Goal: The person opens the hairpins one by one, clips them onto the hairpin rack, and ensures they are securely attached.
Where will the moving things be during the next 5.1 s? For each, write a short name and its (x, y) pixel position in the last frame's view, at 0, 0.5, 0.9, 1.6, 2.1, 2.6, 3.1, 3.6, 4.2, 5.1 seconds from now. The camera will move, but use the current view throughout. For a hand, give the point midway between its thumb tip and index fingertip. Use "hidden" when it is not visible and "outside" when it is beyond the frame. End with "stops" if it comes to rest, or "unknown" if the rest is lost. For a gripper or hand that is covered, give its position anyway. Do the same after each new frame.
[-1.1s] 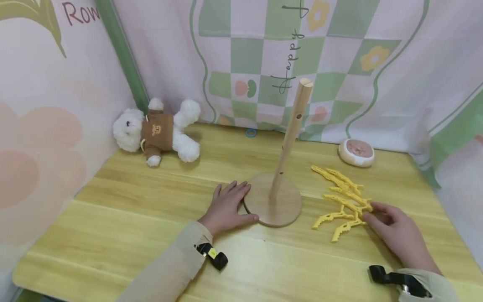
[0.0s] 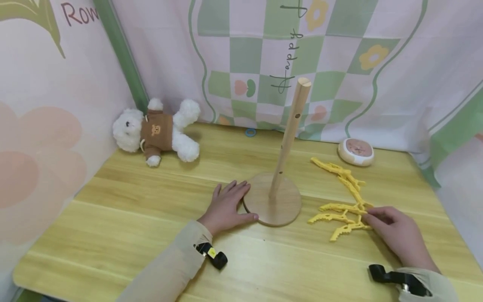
yellow hair clip: (342, 207) (351, 209) (352, 207) (353, 199) (344, 195) (332, 196) (315, 199) (308, 200) (299, 199) (296, 199)
right hand: (374, 214) (383, 214) (383, 213) (381, 205) (371, 202) (357, 204) (341, 206) (335, 207) (325, 207) (321, 206)

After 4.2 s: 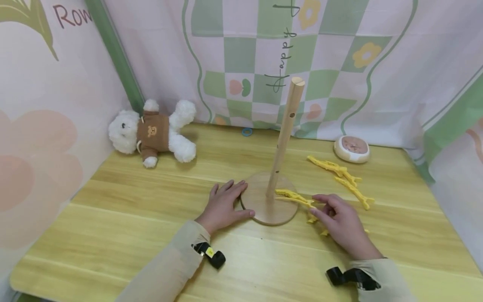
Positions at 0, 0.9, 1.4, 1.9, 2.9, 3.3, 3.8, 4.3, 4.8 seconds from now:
yellow hair clip: (296, 197) (293, 197) (295, 198) (291, 199) (286, 201) (291, 200) (293, 198) (290, 197) (283, 196)
right hand: (321, 204) (317, 203) (321, 204) (318, 205) (313, 208) (318, 206) (320, 205) (313, 205) (306, 204)

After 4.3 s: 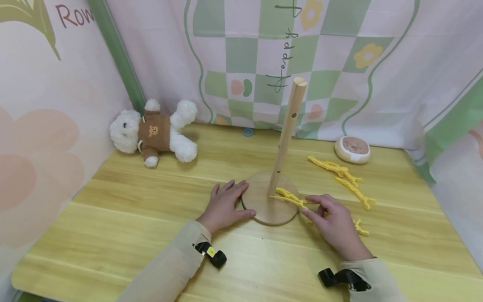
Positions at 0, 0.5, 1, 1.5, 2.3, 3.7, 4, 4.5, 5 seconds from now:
yellow hair clip: (291, 197) (284, 196) (283, 196) (284, 196) (284, 197) (281, 197) (277, 197) stops
right hand: (314, 205) (307, 204) (308, 203) (308, 202) (308, 202) (304, 202) (299, 202) (300, 201) (304, 200)

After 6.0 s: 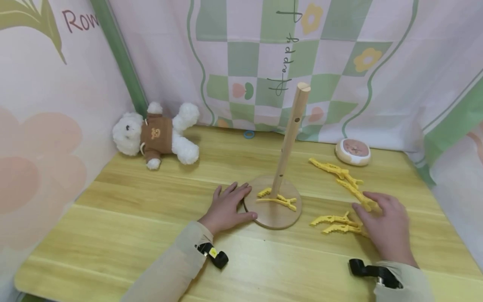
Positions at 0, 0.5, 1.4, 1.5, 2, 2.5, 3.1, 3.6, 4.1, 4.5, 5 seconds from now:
yellow hair clip: (355, 193) (355, 193) (358, 190) (359, 190) (343, 185) (317, 190) (307, 193) (298, 196) (289, 195) stops
right hand: (369, 199) (376, 202) (379, 201) (381, 201) (368, 197) (345, 199) (332, 202) (323, 205) (313, 205) (313, 204) (315, 201)

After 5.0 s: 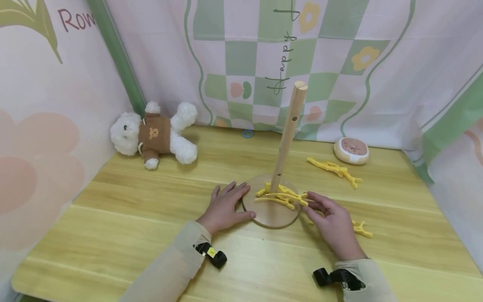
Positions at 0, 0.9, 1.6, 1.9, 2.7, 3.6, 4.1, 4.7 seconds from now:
right hand: (314, 200) (313, 200) (313, 201) (312, 201) (312, 198) (310, 196) (306, 197) (304, 197)

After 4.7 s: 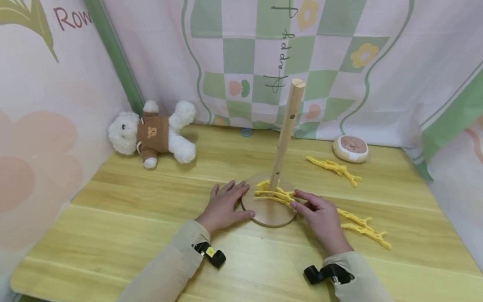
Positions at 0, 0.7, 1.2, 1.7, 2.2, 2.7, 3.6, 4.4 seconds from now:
right hand: (303, 196) (297, 194) (294, 196) stops

